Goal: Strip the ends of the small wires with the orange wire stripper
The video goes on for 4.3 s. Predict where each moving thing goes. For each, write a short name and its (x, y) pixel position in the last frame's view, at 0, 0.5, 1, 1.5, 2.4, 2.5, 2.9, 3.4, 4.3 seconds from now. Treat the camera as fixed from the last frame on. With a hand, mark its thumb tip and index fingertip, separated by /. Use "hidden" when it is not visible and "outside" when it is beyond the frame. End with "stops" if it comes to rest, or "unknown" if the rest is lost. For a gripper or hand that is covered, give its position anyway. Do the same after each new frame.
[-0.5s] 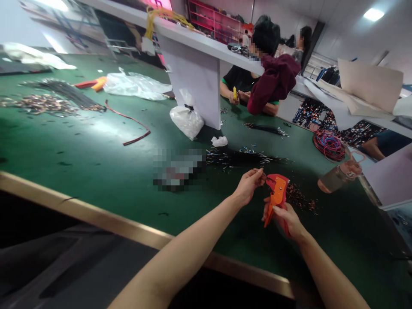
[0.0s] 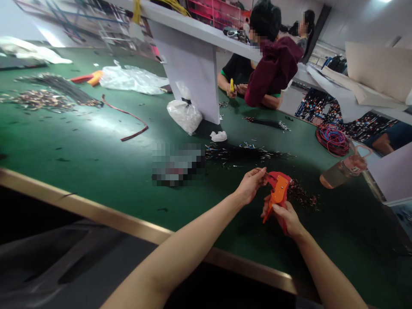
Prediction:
orange and red wire stripper: (278, 193) (279, 195) (278, 197) (283, 193) (283, 196) (283, 197) (283, 200) (284, 202) (289, 198)
short thin black wire: (252, 171) (254, 172) (255, 173) (245, 166) (251, 166) (252, 168) (256, 169) (259, 172) (248, 164)
left hand: (269, 168)/(264, 174) (269, 169)/(266, 175) (270, 170)/(267, 177) (261, 161)/(259, 168) (266, 163)/(265, 171) (268, 165)/(266, 173) (272, 169)/(269, 176) (274, 171)/(271, 178) (264, 161)/(262, 169)
right hand: (272, 206)/(265, 200) (270, 206)/(269, 209) (269, 208)/(270, 213) (273, 209)/(270, 197) (280, 208)/(274, 202) (279, 209)/(272, 205) (277, 214)/(270, 210) (277, 214)/(272, 219) (281, 212)/(281, 205)

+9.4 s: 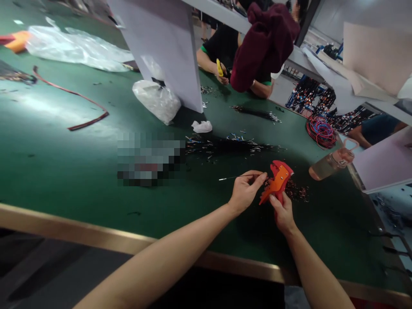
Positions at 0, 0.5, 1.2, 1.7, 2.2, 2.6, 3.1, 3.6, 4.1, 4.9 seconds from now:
orange and red wire stripper: (277, 183) (279, 184) (281, 186) (284, 185) (273, 189) (271, 190) (271, 191) (273, 191) (267, 189) (259, 200)
short thin black wire: (243, 177) (247, 179) (249, 181) (247, 177) (239, 161) (243, 166) (244, 165) (245, 165) (233, 157) (253, 179)
left hand: (268, 175)/(266, 177) (269, 180)/(270, 182) (271, 183)/(272, 185) (270, 178)/(268, 180) (253, 157)/(251, 164) (258, 161)/(255, 167) (258, 161)/(255, 168) (260, 163)/(257, 169) (248, 153)/(247, 161) (273, 184)/(268, 187)
right hand: (269, 196)/(268, 189) (269, 196)/(267, 190) (273, 194)/(271, 199) (276, 193)/(272, 201) (270, 204)/(261, 197) (267, 207)/(258, 200) (264, 205)/(261, 206) (263, 202)/(264, 208) (264, 201)/(268, 187) (276, 192)/(270, 196)

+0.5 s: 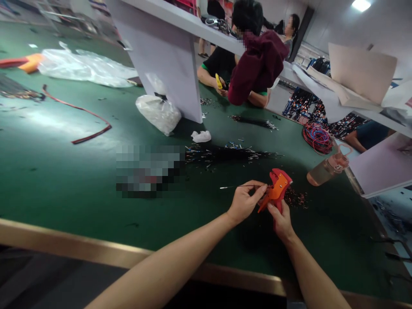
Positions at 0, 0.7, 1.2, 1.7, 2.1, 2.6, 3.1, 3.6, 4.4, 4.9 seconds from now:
orange and red wire stripper: (276, 191) (279, 193) (281, 192) (270, 196) (268, 197) (269, 198) (271, 198) (265, 196) (257, 208) (257, 208)
short thin black wire: (245, 186) (247, 189) (244, 185) (236, 169) (240, 173) (242, 173) (243, 173) (231, 165) (250, 187) (245, 172)
left hand: (267, 187)/(267, 189) (268, 189)/(269, 192) (267, 185)/(266, 187) (251, 164)/(249, 172) (255, 168)/(252, 175) (255, 168)/(253, 176) (257, 170)/(254, 177) (246, 161)/(244, 169) (270, 191)/(266, 194) (255, 171)/(250, 176)
right hand: (267, 203)/(266, 197) (271, 201)/(269, 206) (274, 200)/(270, 208) (267, 212)/(259, 204) (265, 215)/(256, 208) (262, 212)/(259, 214) (261, 210)/(262, 215) (263, 208)/(267, 194) (274, 199)/(268, 203) (276, 199)/(271, 201)

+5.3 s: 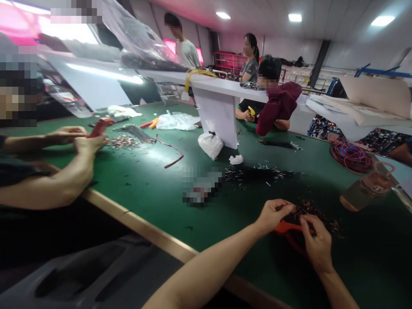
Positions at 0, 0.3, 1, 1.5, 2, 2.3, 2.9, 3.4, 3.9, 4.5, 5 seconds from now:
orange and red wire stripper: (285, 227) (285, 227) (306, 207) (302, 213) (298, 212) (297, 212) (298, 214) (298, 213) (298, 212) (298, 213) (292, 216)
short thin black wire: (283, 201) (266, 189) (256, 185) (260, 193) (266, 199) (268, 204) (268, 209) (268, 212) (269, 209) (264, 194) (262, 192)
left hand: (295, 206)/(294, 209) (280, 187)/(279, 192) (273, 185)/(269, 185) (279, 196)/(276, 194) (285, 203)/(283, 201) (288, 207)/(287, 206) (288, 211)/(289, 211) (290, 212)/(290, 213) (290, 213)/(289, 212) (280, 194)/(277, 197) (277, 191)/(275, 196)
right hand: (302, 220)/(298, 220) (290, 224)/(288, 219) (301, 218)/(298, 208) (293, 223)/(290, 215) (290, 223)/(286, 218) (290, 223)/(286, 217) (287, 227)/(288, 224) (288, 222)/(288, 227) (289, 219)/(292, 232) (295, 222)/(288, 220) (288, 231)/(280, 224)

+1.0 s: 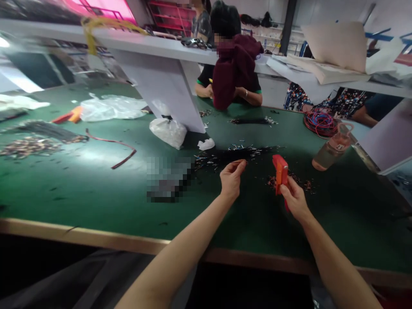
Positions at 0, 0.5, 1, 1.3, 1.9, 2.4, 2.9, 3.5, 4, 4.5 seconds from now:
orange and red wire stripper: (281, 176) (278, 181) (274, 182) (273, 182) (275, 183) (274, 183) (274, 182) (274, 183) (268, 187) (268, 188)
short thin black wire: (229, 165) (235, 172) (241, 177) (244, 181) (245, 185) (245, 188) (246, 185) (239, 172) stops
left hand: (246, 162)/(243, 163) (254, 171)/(252, 170) (260, 176)/(259, 175) (263, 179)/(263, 178) (264, 183)/(265, 183) (265, 183)/(266, 184) (266, 184)/(266, 184) (254, 169)/(254, 172) (251, 167)/(251, 172) (250, 167)/(250, 173)
right hand: (277, 186)/(274, 178) (270, 192)/(268, 186) (267, 193)/(264, 189) (268, 193)/(264, 189) (265, 197)/(267, 194) (266, 192)/(267, 197) (266, 190)/(270, 200) (272, 191)/(266, 191) (266, 200)/(259, 195) (265, 203)/(258, 197)

